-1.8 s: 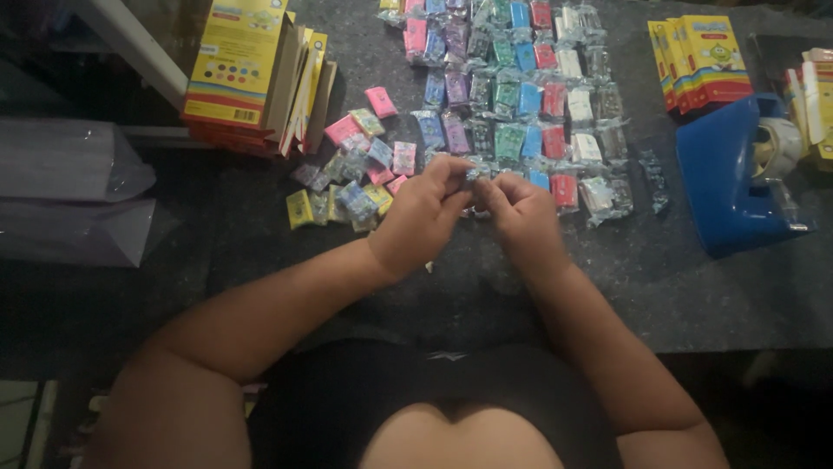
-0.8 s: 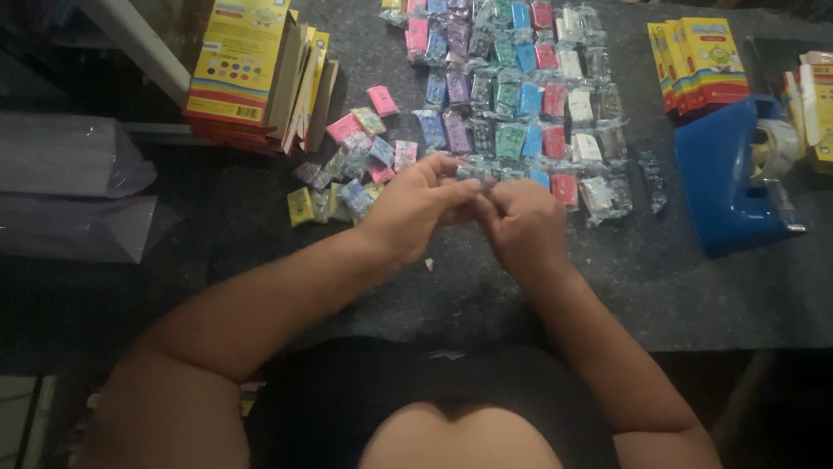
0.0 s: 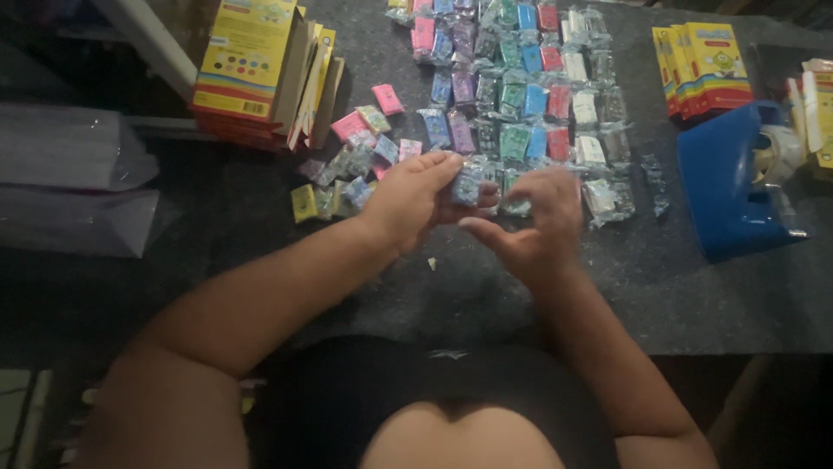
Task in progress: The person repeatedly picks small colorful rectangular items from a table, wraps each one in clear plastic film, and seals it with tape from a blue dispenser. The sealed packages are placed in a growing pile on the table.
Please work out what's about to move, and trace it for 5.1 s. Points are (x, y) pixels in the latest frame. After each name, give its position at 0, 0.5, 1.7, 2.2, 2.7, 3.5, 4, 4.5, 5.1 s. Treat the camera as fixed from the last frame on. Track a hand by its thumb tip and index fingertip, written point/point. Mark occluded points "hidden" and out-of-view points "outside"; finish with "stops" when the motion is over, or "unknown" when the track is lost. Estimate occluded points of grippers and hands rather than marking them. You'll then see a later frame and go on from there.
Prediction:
pale blue wrapped block: (470, 185) (467, 182) (358, 112) stops
blue wrapped block: (436, 129) (436, 129) (440, 128) (473, 132) (511, 151) (516, 166) (517, 177) (516, 163) (508, 179)
left hand: (458, 157)/(474, 166) (462, 152)/(475, 155) (433, 117)/(425, 113) (470, 104)/(470, 123) (493, 129)/(490, 113) (509, 187)/(506, 169) (493, 212)/(509, 186) (511, 177)/(514, 174) (521, 150)/(516, 175)
right hand: (466, 221)/(509, 207) (438, 237)/(478, 154) (501, 178)/(504, 163) (469, 171)/(502, 118) (508, 157)/(515, 147) (533, 148)/(532, 147) (541, 152)/(547, 153) (526, 154)/(527, 146) (520, 171)/(516, 144)

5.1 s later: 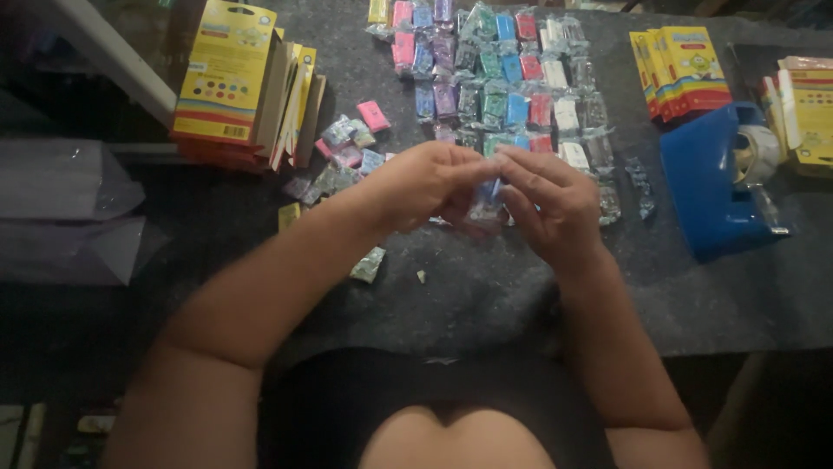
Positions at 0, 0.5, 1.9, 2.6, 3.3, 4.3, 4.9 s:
blue wrapped block: (488, 194) (479, 183) (501, 174) (502, 180) (483, 211) (473, 217) (481, 215)
strip of clear tape: hidden hidden hidden hidden (769, 210) (778, 238) (771, 249)
left hand: (499, 166)/(495, 191) (488, 147)/(496, 161) (492, 171)/(506, 154) (495, 186)/(502, 161) (485, 223)/(492, 210) (477, 229)/(482, 212) (482, 229)/(487, 211)
right hand: (500, 186)/(494, 160) (469, 242)/(487, 162) (494, 185)/(507, 158) (523, 189)/(529, 152) (790, 205)/(788, 210) (797, 245)/(813, 253) (775, 259)/(769, 262)

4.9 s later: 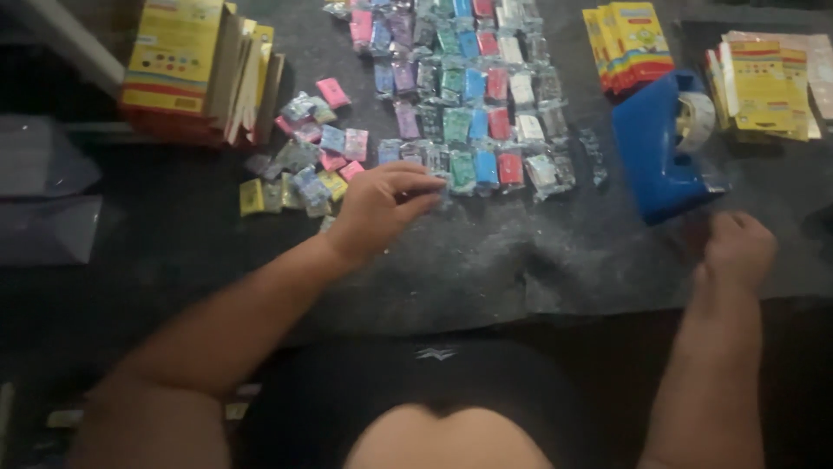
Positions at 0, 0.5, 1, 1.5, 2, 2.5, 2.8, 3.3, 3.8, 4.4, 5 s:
blue wrapped block: (436, 185) (444, 187) (439, 188) (438, 191) (432, 192) (426, 193) (434, 199) (428, 198) (428, 204) (440, 197) (429, 188)
strip of clear tape: (713, 215) (484, 224) (453, 209) (443, 205) hidden hidden hidden hidden hidden hidden hidden
left hand: (437, 199)/(442, 181) (445, 208)/(454, 195) (430, 209)/(445, 203) (438, 205)/(436, 201) (432, 206)/(443, 197) (420, 196)/(426, 176) (425, 200)/(426, 181) (428, 198)/(425, 186) (425, 199)/(426, 190) (435, 229)/(441, 198) (436, 207)/(436, 185)
right hand: (717, 225)/(711, 228) (509, 226)/(502, 229) (466, 199)/(460, 216) (455, 199)/(457, 211) (436, 200)/(441, 217) (469, 196)/(466, 190) (422, 236)/(427, 167) (424, 217)/(435, 183) (430, 215)/(437, 200) (443, 199)/(452, 192) (438, 192)/(446, 190)

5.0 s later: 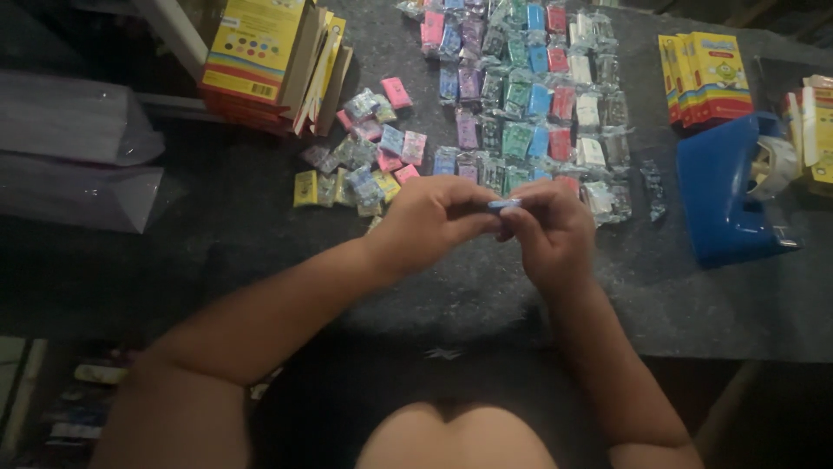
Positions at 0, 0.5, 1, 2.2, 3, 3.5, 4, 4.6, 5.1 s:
blue wrapped block: (502, 205) (485, 199) (481, 197) (391, 130) stops
dark brown wrapped block: hidden hidden hidden (499, 188) (464, 142) (452, 161) (457, 167) (464, 142) (467, 165)
left hand: (502, 223)/(505, 200) (490, 211)/(497, 193) (481, 209)/(488, 193) (494, 221)/(493, 183) (448, 134)/(445, 133) (449, 142)/(444, 135) (455, 153)/(459, 140) (472, 162)/(473, 134) (473, 178)/(480, 165)
right hand: (506, 208)/(513, 206) (493, 199)/(503, 192) (503, 189)/(514, 183) (515, 178)/(516, 166) (500, 167)/(487, 146) (445, 186)/(451, 186) (441, 184)/(446, 197) (455, 177)/(458, 179) (469, 168)/(468, 154)

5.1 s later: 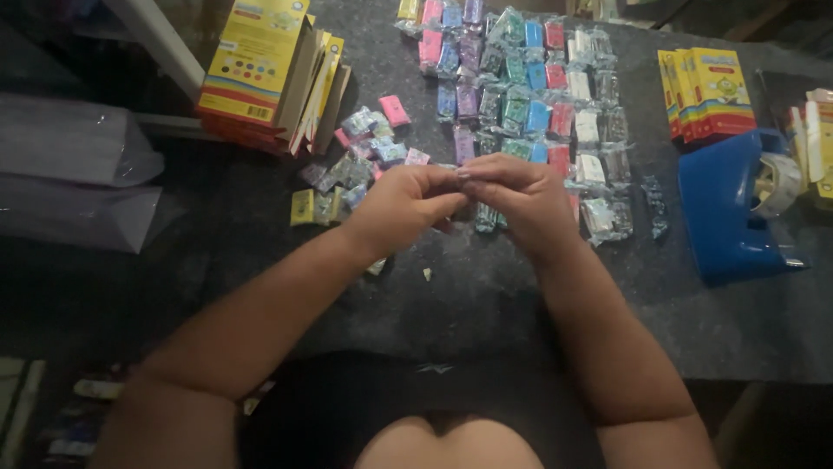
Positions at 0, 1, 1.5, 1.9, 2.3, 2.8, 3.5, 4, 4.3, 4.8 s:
dark brown wrapped block: (462, 186) (451, 185) (459, 186) (466, 187) (468, 197) (463, 199) (511, 207) (509, 204) (509, 205) (508, 211)
strip of clear tape: hidden hidden hidden hidden hidden hidden (773, 242) (790, 243) (791, 246) (783, 257)
left hand: (469, 199)/(475, 186) (437, 159)/(446, 160) (459, 180)/(466, 171) (459, 187)/(470, 173) (477, 221)/(480, 188) (461, 192)/(469, 186) (515, 203)/(517, 208) (511, 203)/(514, 205) (510, 202)/(518, 200) (509, 209)/(514, 205)
right hand: (464, 190)/(463, 176) (483, 204)/(461, 164) (456, 196)/(466, 189) (468, 193)/(491, 188) (469, 201)/(481, 181) (638, 206)/(651, 191) (806, 239)/(805, 238) (814, 259)/(812, 265) (803, 268)/(799, 281) (795, 273)/(785, 277)

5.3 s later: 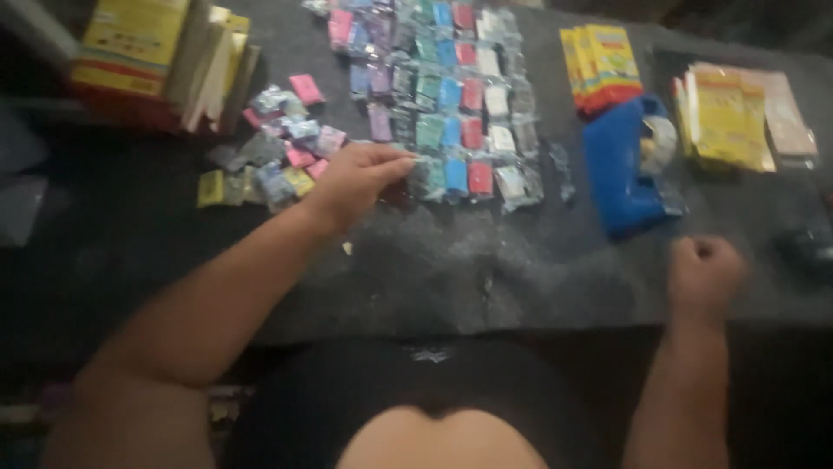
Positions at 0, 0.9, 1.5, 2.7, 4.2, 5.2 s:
dark brown wrapped block: (406, 169) (421, 176) (424, 176) (424, 190) (304, 96) hidden
strip of clear tape: (597, 199) (427, 173) (426, 172) hidden hidden hidden
left hand: (413, 164)/(427, 165) (415, 168)/(424, 158) (420, 174)/(429, 167) (422, 204)/(438, 186) (312, 92)/(316, 71) (423, 178)/(430, 173)
right hand: (687, 246)/(685, 244) (429, 171)/(432, 172) (416, 176)/(432, 169) (422, 177)/(428, 177) (456, 154)/(461, 143) (417, 188)/(417, 183)

